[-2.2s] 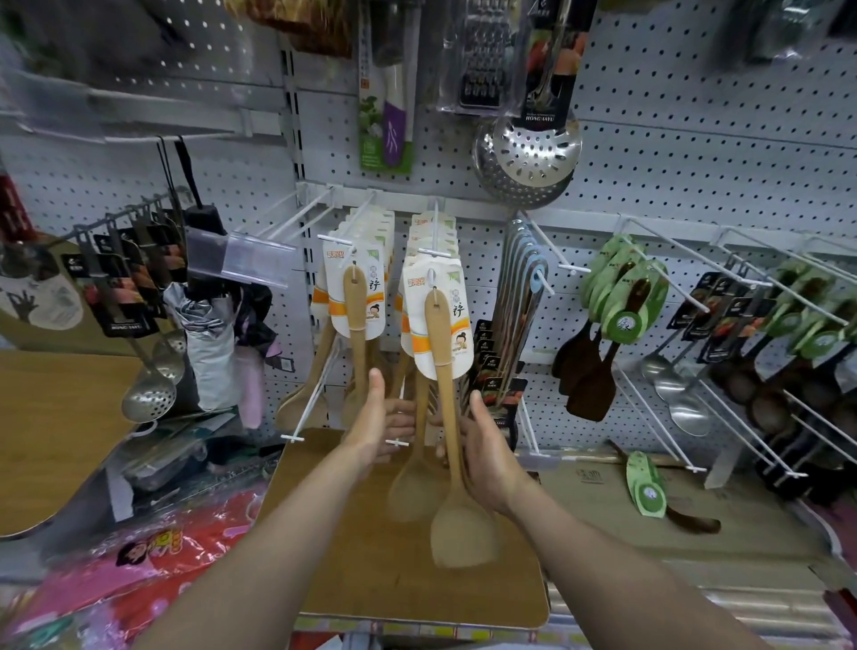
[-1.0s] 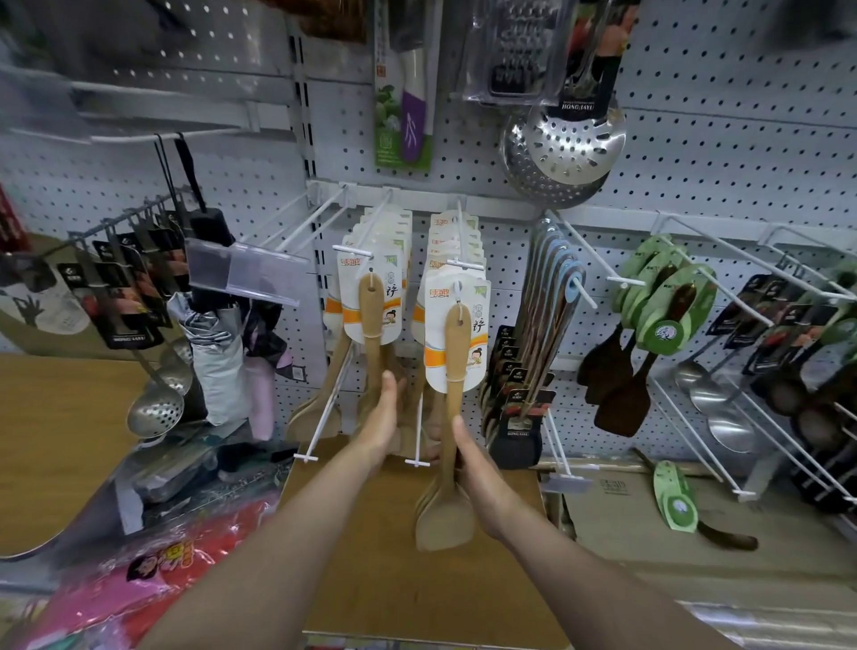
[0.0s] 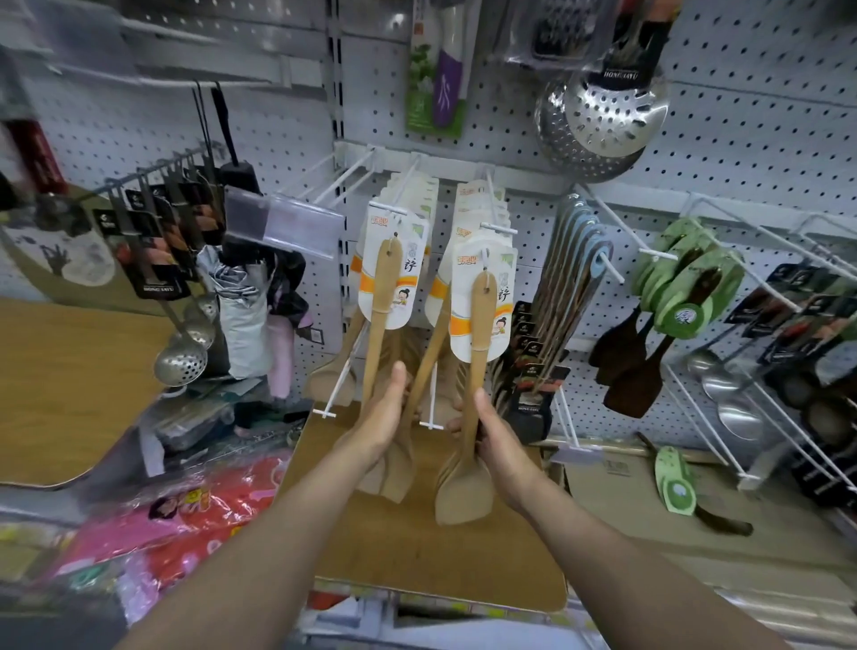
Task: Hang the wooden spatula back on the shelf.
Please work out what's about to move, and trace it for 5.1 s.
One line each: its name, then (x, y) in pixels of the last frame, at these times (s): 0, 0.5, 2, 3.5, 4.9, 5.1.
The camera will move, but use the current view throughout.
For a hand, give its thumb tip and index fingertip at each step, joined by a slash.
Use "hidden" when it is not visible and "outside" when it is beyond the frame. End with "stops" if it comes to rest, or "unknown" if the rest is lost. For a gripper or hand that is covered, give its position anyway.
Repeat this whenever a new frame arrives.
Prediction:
bunch of wooden spatulas with white and orange cards: (474, 362) (484, 370) (466, 348) (470, 319) (472, 312) (472, 306)
left hand: (400, 355)/(423, 381) (392, 364)/(434, 405) (423, 320)/(452, 317) (450, 246)/(474, 250) (453, 172)/(492, 192) (453, 160)/(498, 183)
right hand: (476, 387)/(444, 406) (493, 400)/(457, 415) (478, 381)/(458, 378) (512, 216)/(477, 233) (528, 179)/(489, 191) (529, 179)/(493, 189)

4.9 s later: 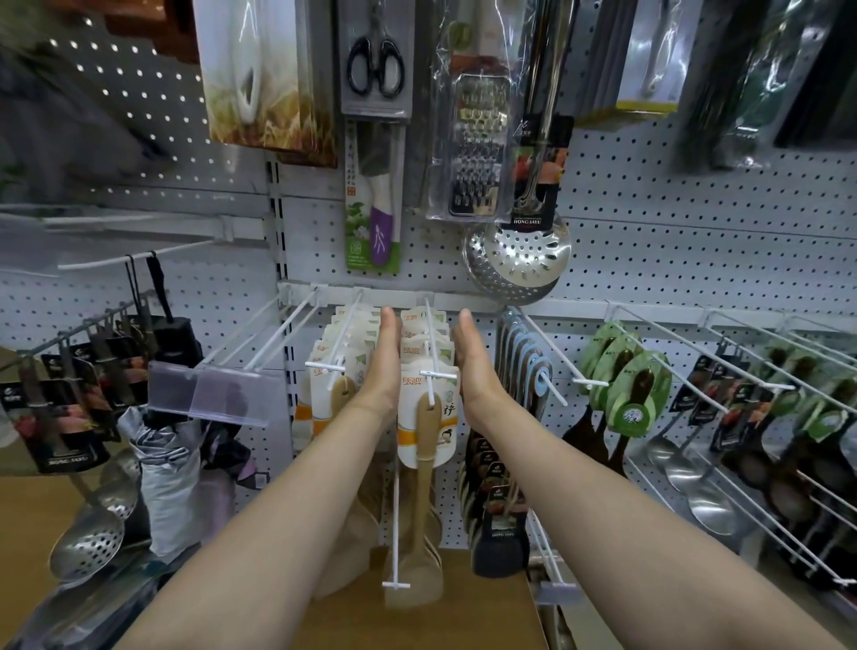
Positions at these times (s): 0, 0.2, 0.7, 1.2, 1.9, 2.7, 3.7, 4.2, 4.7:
bunch of wooden spatulas with white and orange cards: (337, 409) (337, 409) (337, 409) (337, 409) (337, 409) (337, 409) (337, 409) (337, 409) (344, 443)
left hand: (392, 311)/(431, 326) (391, 301)/(436, 316) (387, 342)/(429, 344) (386, 342)/(432, 350) (391, 331)/(432, 338) (393, 369)/(426, 364) (311, 406)/(347, 411) (248, 456)/(292, 452) (271, 462)/(299, 463)
right hand: (462, 314)/(429, 324) (464, 313)/(432, 321) (460, 351)/(425, 357) (468, 351)/(429, 357) (465, 346)/(441, 354) (472, 358)/(440, 366) (434, 426)/(414, 418) (368, 472)/(365, 474) (349, 473)/(350, 476)

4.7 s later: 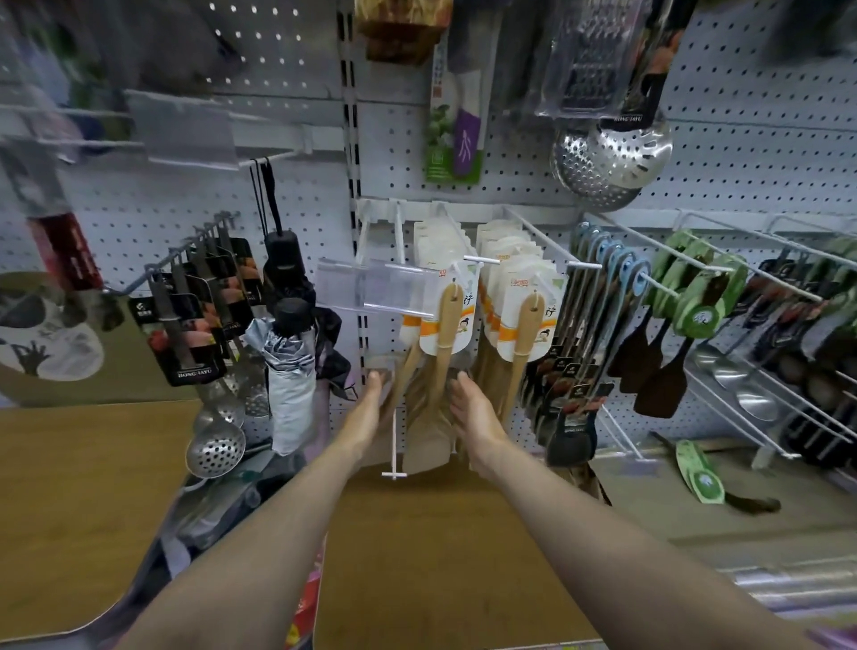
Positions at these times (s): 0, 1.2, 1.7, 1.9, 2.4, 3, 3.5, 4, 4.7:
bunch of wooden spatulas with white and orange cards: (439, 351) (440, 355) (440, 364) (437, 368) (438, 377) (443, 395) (451, 390) stops
left hand: (376, 370)/(392, 373) (363, 382)/(401, 399) (345, 413)/(388, 445) (347, 422)/(394, 453) (327, 419)/(375, 463) (352, 486)/(392, 513) (365, 493)/(413, 512) (396, 445)/(446, 467) (399, 451)/(454, 478)
right hand: (456, 374)/(446, 380) (447, 391)/(434, 403) (448, 411)/(415, 428) (445, 417)/(413, 435) (442, 421)/(416, 437) (459, 438)/(422, 452) (471, 431)/(429, 448) (482, 432)/(440, 447) (463, 433)/(438, 436)

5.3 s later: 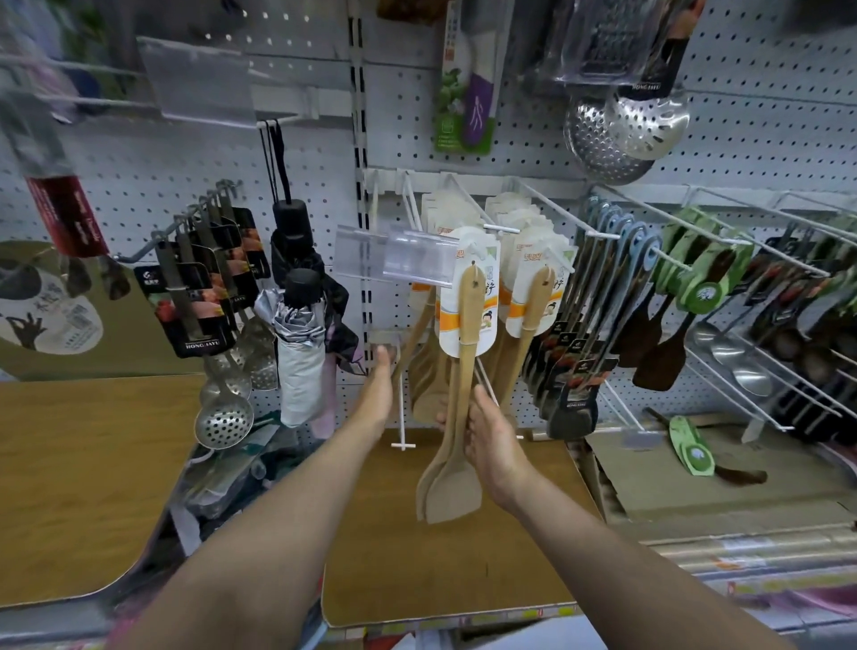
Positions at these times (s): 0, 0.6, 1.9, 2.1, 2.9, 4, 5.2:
bunch of wooden spatulas with white and orange cards: (463, 351) (460, 354) (461, 358) (462, 356) (471, 364) (454, 313) (456, 327)
left hand: (380, 342)/(394, 345) (392, 363)/(407, 379) (418, 381)/(420, 378) (437, 370)/(453, 379) (435, 390)/(437, 384) (415, 259)/(441, 279) (431, 228)/(472, 247)
right hand: (477, 390)/(441, 401) (475, 388)/(441, 398) (469, 394)/(441, 405) (470, 393)/(438, 399) (496, 402)/(457, 419) (515, 265)/(489, 264) (502, 227)/(464, 234)

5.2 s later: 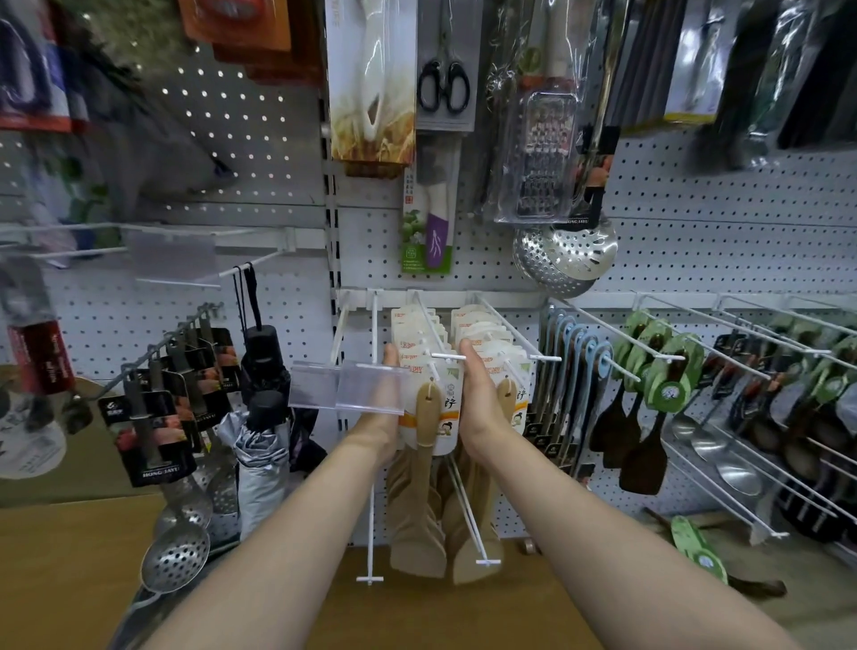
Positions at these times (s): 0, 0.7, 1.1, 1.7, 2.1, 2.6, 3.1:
bunch of wooden spatulas with white and orange cards: (501, 413) (501, 413) (501, 413) (501, 413) (501, 413) (493, 430) (492, 432)
left hand: (394, 346)/(436, 360) (389, 338)/(430, 351) (422, 377)/(410, 408) (386, 379)/(431, 387) (400, 431)/(423, 427) (488, 379)/(499, 373) (491, 383)/(507, 374)
right hand: (459, 344)/(425, 350) (459, 329)/(430, 337) (457, 333)/(430, 340) (483, 367)/(453, 371) (562, 385)/(521, 415) (545, 370)/(522, 365) (533, 379)/(510, 374)

